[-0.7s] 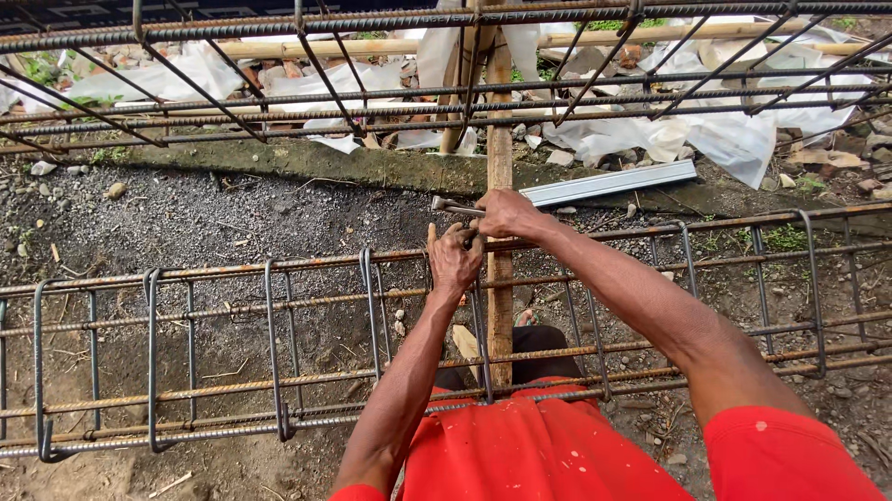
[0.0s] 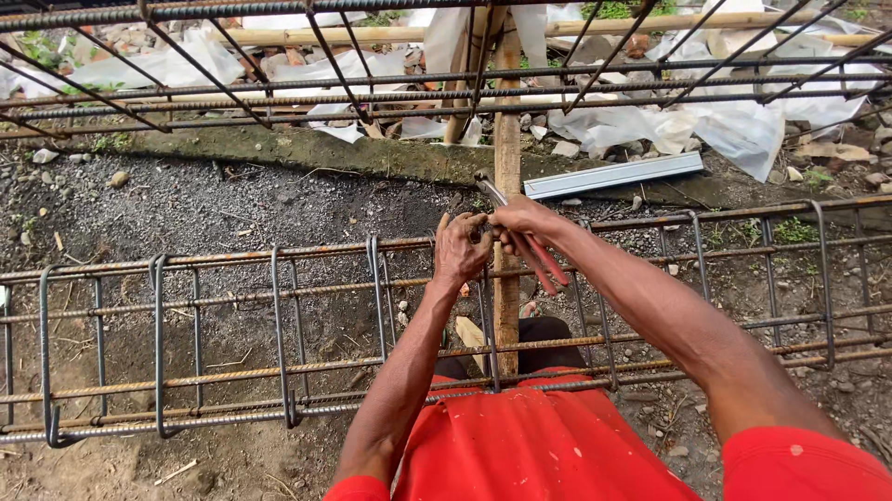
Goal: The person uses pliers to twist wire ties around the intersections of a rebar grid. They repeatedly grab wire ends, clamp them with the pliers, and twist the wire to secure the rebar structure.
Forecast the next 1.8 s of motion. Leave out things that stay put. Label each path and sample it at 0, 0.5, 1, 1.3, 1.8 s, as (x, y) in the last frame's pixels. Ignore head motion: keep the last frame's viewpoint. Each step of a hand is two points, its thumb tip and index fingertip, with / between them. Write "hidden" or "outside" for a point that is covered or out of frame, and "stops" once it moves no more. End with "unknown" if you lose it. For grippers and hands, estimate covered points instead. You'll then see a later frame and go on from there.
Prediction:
red-handled metal pliers: (519, 232) (559, 187) (536, 174) stops
left hand: (486, 228)/(484, 220) (484, 234)/(476, 212) (485, 239)/(469, 202) stops
right hand: (496, 224)/(495, 234) (574, 197)/(531, 181) (543, 185)/(524, 186) (535, 189)/(524, 184) (540, 186)/(549, 189)

